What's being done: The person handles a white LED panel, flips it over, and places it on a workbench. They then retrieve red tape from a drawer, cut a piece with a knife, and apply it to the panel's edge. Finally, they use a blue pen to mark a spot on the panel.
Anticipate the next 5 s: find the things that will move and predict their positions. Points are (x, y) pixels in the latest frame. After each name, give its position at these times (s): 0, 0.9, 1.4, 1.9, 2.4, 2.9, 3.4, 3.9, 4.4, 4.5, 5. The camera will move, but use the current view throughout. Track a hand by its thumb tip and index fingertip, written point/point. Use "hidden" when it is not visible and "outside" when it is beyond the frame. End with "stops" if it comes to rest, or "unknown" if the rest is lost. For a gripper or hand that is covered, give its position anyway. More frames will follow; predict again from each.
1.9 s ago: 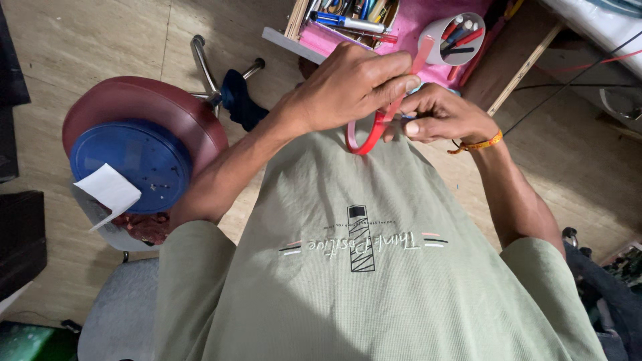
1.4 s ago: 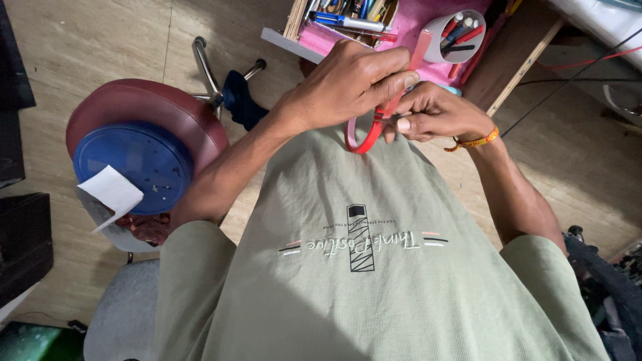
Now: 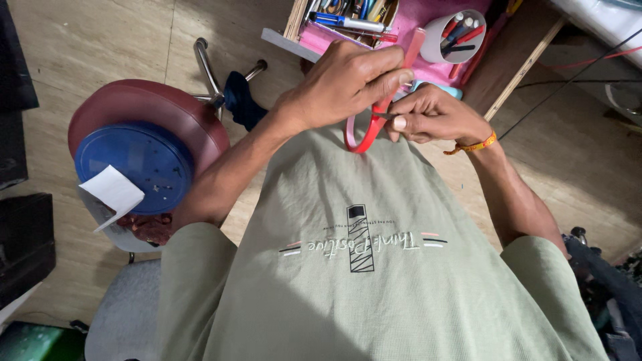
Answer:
red tape roll: (363, 129) (359, 115) (358, 106) outside outside stops
short strip of red tape: (404, 66) (361, 38) (335, 21) (386, 20) (394, 11) outside (446, 0) (440, 3) (417, 10) (417, 43) (416, 141)
small blue utility cutter: (386, 115) (416, 85) (387, 110) outside outside outside stops
left hand: (407, 75)/(385, 77) (367, 40)/(372, 48) (339, 24)/(343, 38) (396, 41)/(398, 28) (401, 28)/(392, 35) outside/(429, 3) (455, 11)/outside (425, 3)/(430, 1) (412, 25)/(411, 8) (404, 29)/(409, 20) (377, 23)/(377, 10)
right hand: (395, 125)/(394, 141) (401, 101)/(401, 100) (354, 119)/(373, 110) outside outside (445, 11)/outside (456, 12)/(456, 6) (453, 6)/outside (426, 21)/outside (421, 33)/(428, 10) (428, 137)/(423, 130)

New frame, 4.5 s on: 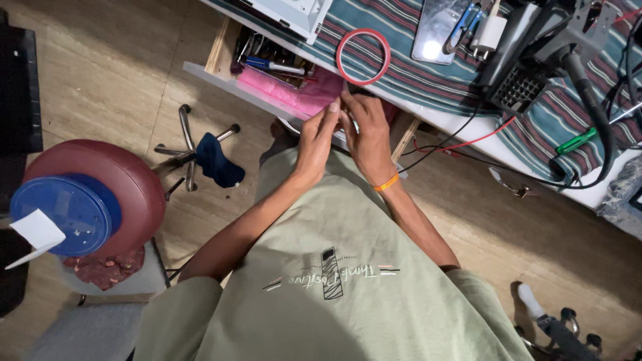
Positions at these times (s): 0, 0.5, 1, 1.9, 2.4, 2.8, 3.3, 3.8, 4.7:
red tape roll: (362, 57) (362, 57) (360, 61) (276, 96) (103, 74) (104, 3) outside outside outside
short strip of red tape: (350, 120) (373, 204) hidden hidden hidden hidden hidden hidden hidden
left hand: (337, 109)/(346, 101) (318, 103)/(318, 93) (334, 78)/(332, 59) (289, 108)/(286, 104) (218, 115)/(210, 103) (202, 70)/(175, 45) outside outside outside
right hand: (345, 113)/(347, 96) (384, 201)/(380, 194) (440, 151)/(441, 140) (453, 77)/(456, 77) (253, 46)/(250, 19) (237, 16)/outside outside outside outside

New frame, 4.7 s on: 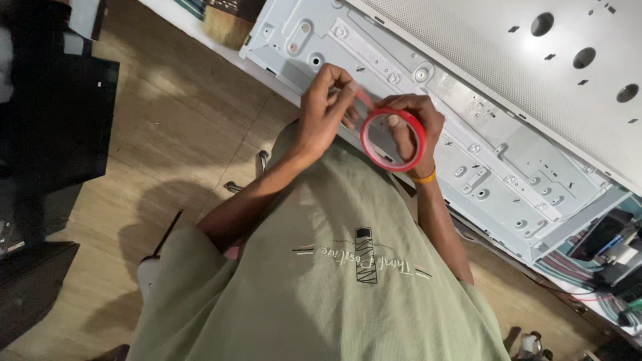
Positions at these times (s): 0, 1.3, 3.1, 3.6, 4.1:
red tape roll: (392, 139) (373, 121) (396, 130) (396, 129) (398, 125)
left hand: (354, 86)/(351, 87) (311, 42)/(298, 31) unknown
right hand: (387, 113)/(391, 104) (363, 99)/(357, 84) (382, 111)/(380, 98) (386, 109)/(381, 96) (385, 106)/(382, 93)

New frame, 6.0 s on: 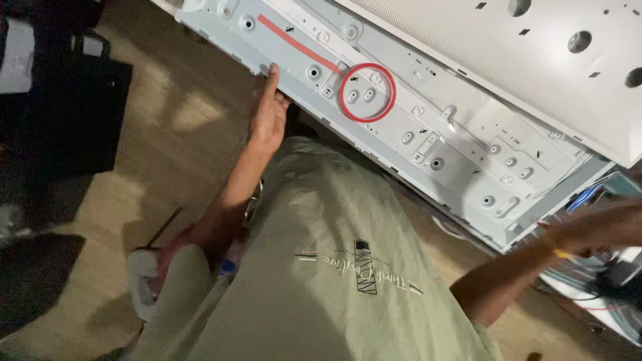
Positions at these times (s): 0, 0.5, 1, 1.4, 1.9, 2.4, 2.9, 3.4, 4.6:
red tape roll: (366, 92) (366, 92) (366, 92) (366, 92) (366, 92) (366, 92) (348, 102) hidden (445, 218)
blue pen-shaped craft knife: hidden (358, 143) (327, 125) (317, 128) (317, 123) (312, 123) (315, 103) hidden (486, 250)
left hand: (271, 65)/(277, 58) (312, 82)/(323, 78) (316, 89)/(329, 90) (315, 87)/(325, 86) (316, 84)/(326, 86) (315, 77)/(323, 81) (301, 68)/(317, 74) (297, 65)/(314, 68) (415, 196)/(431, 201)
right hand: outside (353, 130)/(360, 122) (326, 110)/(332, 111) (322, 109)/(332, 104) (318, 106)/(326, 95) (313, 106)/(319, 99) (327, 82)/(332, 72) unknown

